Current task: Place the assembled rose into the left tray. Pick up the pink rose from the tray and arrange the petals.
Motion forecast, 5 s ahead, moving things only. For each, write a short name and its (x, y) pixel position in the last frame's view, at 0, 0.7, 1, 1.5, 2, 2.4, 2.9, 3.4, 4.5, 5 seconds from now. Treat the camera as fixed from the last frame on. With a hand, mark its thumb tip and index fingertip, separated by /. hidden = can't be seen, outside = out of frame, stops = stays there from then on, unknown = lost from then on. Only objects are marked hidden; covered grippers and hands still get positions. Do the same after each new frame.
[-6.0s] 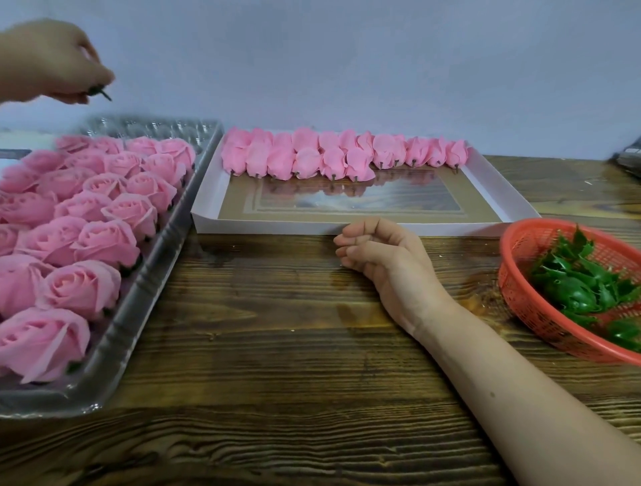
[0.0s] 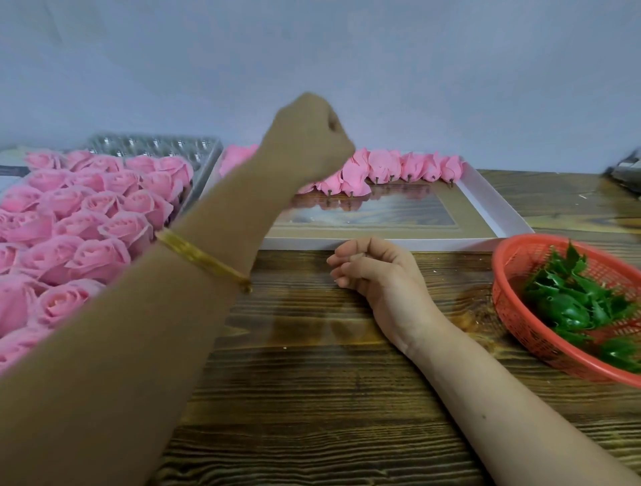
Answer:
pink rose bud: (355, 180) (355, 180) (355, 180) (355, 180) (347, 182) (355, 180) (357, 173) (342, 209) (298, 258) (310, 269)
left hand: (335, 129)/(342, 140) (300, 230)/(318, 216) (300, 232)/(318, 218) (305, 228)/(321, 216) (307, 227)/(324, 213) (306, 228)/(323, 214) (327, 214)/(331, 203) (379, 220)/(382, 221) (335, 268)/(330, 257) (358, 283)/(348, 256)
right hand: (340, 276)/(334, 258) (365, 230)/(364, 224) (369, 189)/(366, 193) (356, 172)/(371, 181) (342, 180)/(349, 176) (350, 183)/(365, 176) (356, 185)/(367, 183) (347, 229)/(357, 217) (331, 289)/(321, 260) (338, 276)/(311, 258)

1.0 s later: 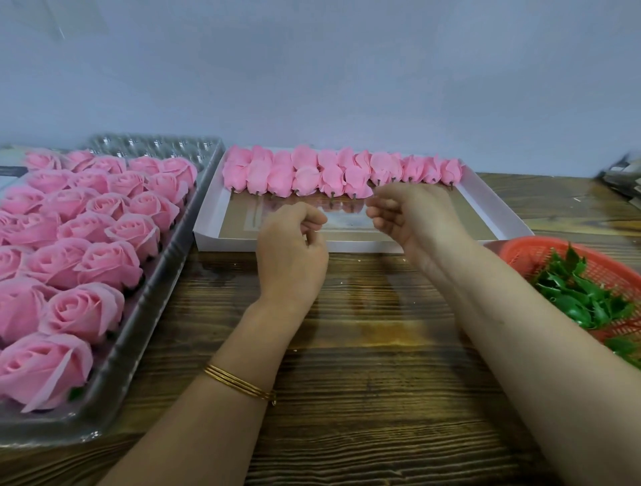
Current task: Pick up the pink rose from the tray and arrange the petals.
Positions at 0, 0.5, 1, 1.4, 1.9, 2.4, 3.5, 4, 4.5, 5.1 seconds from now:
pink rose bud: (358, 182) (358, 182) (352, 184) (360, 183) (366, 177) (356, 213) (311, 261) (328, 273) (298, 254) (306, 252)
left hand: (307, 235)/(325, 221) (312, 231)/(328, 218) (313, 230)/(331, 216) (313, 230)/(330, 216) (334, 216)/(339, 206) (389, 223)/(390, 223) (343, 271)/(338, 260) (368, 286)/(356, 259) (347, 250)/(341, 254) (351, 245)/(340, 244)
right hand: (375, 192)/(373, 196) (360, 175)/(374, 184) (345, 183)/(352, 179) (354, 185)/(368, 178) (362, 188)/(373, 186) (355, 232)/(364, 220) (340, 291)/(330, 263) (351, 279)/(323, 261) (332, 301)/(328, 272) (305, 290)/(312, 274)

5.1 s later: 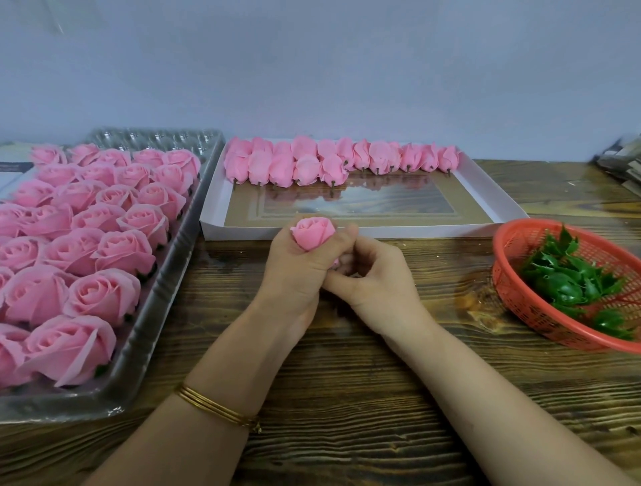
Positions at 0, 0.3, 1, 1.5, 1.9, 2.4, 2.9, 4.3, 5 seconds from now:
pink rose bud: (314, 233) (315, 233) (321, 239) (336, 256) (335, 256) (316, 239) (318, 239) (327, 240) (326, 238)
left hand: (354, 229)/(343, 228) (356, 227)/(343, 221) (358, 239)/(347, 233) (368, 260)/(355, 260) (364, 257)/(352, 261) (353, 234)/(332, 244) (358, 236)/(335, 232) (364, 237)/(356, 232) (367, 240)/(359, 233)
right hand: (311, 274)/(317, 258) (314, 277)/(326, 271) (351, 270)/(339, 255) (335, 246)/(333, 241) (328, 247)/(331, 243) (357, 275)/(336, 249) (312, 282)/(320, 263) (315, 288)/(326, 273) (323, 285)/(327, 277)

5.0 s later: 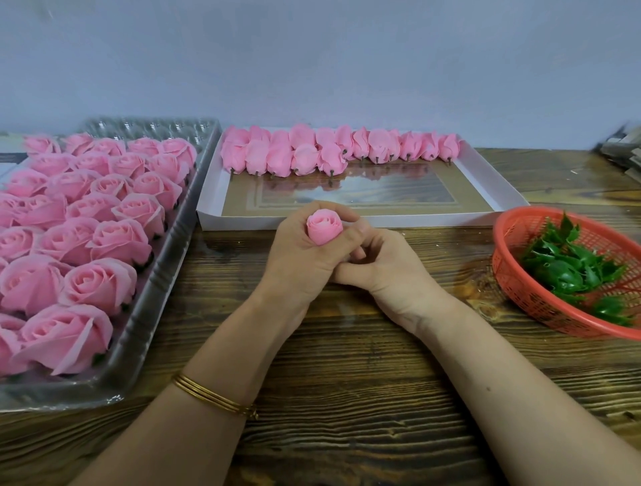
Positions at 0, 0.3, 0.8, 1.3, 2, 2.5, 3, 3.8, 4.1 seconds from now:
pink rose bud: (324, 226) (317, 226) (316, 226) (333, 241) (325, 239) (302, 225) (311, 226) (316, 227) (316, 229)
left hand: (365, 229)/(357, 221) (358, 223)/(352, 218) (352, 222)/(345, 215) (364, 239)/(358, 220) (354, 230)/(357, 225) (333, 211)/(327, 213) (354, 214)/(340, 207) (364, 221)/(353, 213) (356, 216)/(349, 213)
right hand: (321, 274)/(325, 265) (313, 279)/(322, 258) (344, 265)/(327, 247) (332, 228)/(333, 222) (324, 226)/(323, 230) (310, 276)/(319, 249) (309, 270)/(327, 259) (318, 274)/(331, 265) (309, 275)/(316, 246)

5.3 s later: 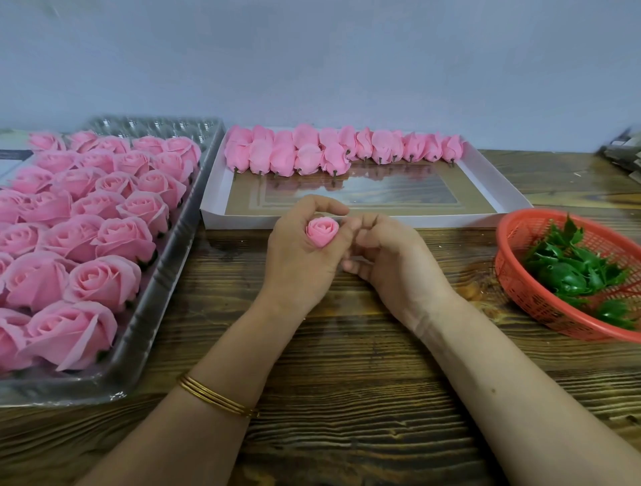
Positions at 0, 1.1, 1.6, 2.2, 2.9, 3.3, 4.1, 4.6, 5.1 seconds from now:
pink rose bud: (322, 231) (334, 246) (299, 222) (311, 221) (310, 218) (307, 221) (312, 219) (317, 224) (333, 239)
left hand: (357, 224)/(348, 214) (358, 245)/(363, 228) (333, 204)/(329, 208) (353, 206)/(347, 199) (354, 206)/(346, 195) (343, 205)/(339, 198) (354, 211)/(348, 201) (351, 221)/(344, 217) (361, 235)/(358, 232)
right hand: (348, 244)/(337, 230) (337, 235)/(325, 232) (320, 267)/(321, 245) (314, 265)/(330, 260) (315, 265)/(334, 263) (306, 267)/(327, 255) (312, 269)/(335, 265) (353, 227)/(337, 218) (338, 227)/(336, 224)

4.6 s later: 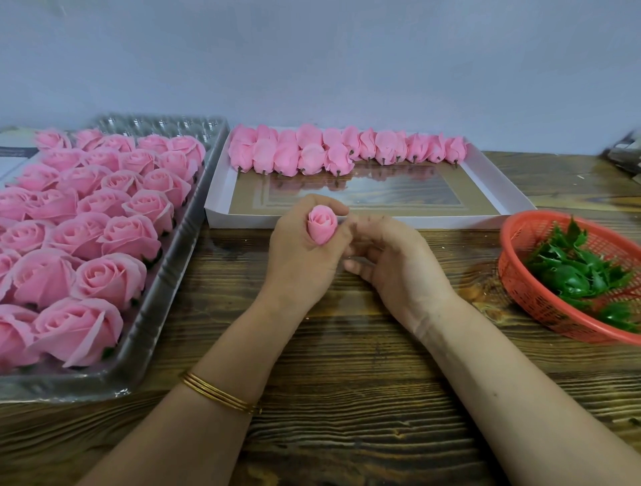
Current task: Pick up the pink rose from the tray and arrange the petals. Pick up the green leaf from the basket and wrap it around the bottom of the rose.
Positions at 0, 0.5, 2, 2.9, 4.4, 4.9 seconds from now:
pink rose bud: (322, 224) (337, 239) (337, 235) (334, 235) hidden hidden
left hand: (356, 221)/(348, 217) (365, 236)/(362, 232) (365, 222)/(349, 253) (364, 222)/(347, 252) unknown
right hand: (357, 228)/(341, 218) (342, 227)/(340, 224) (527, 161)/(530, 152) (552, 244)/(551, 244) unknown

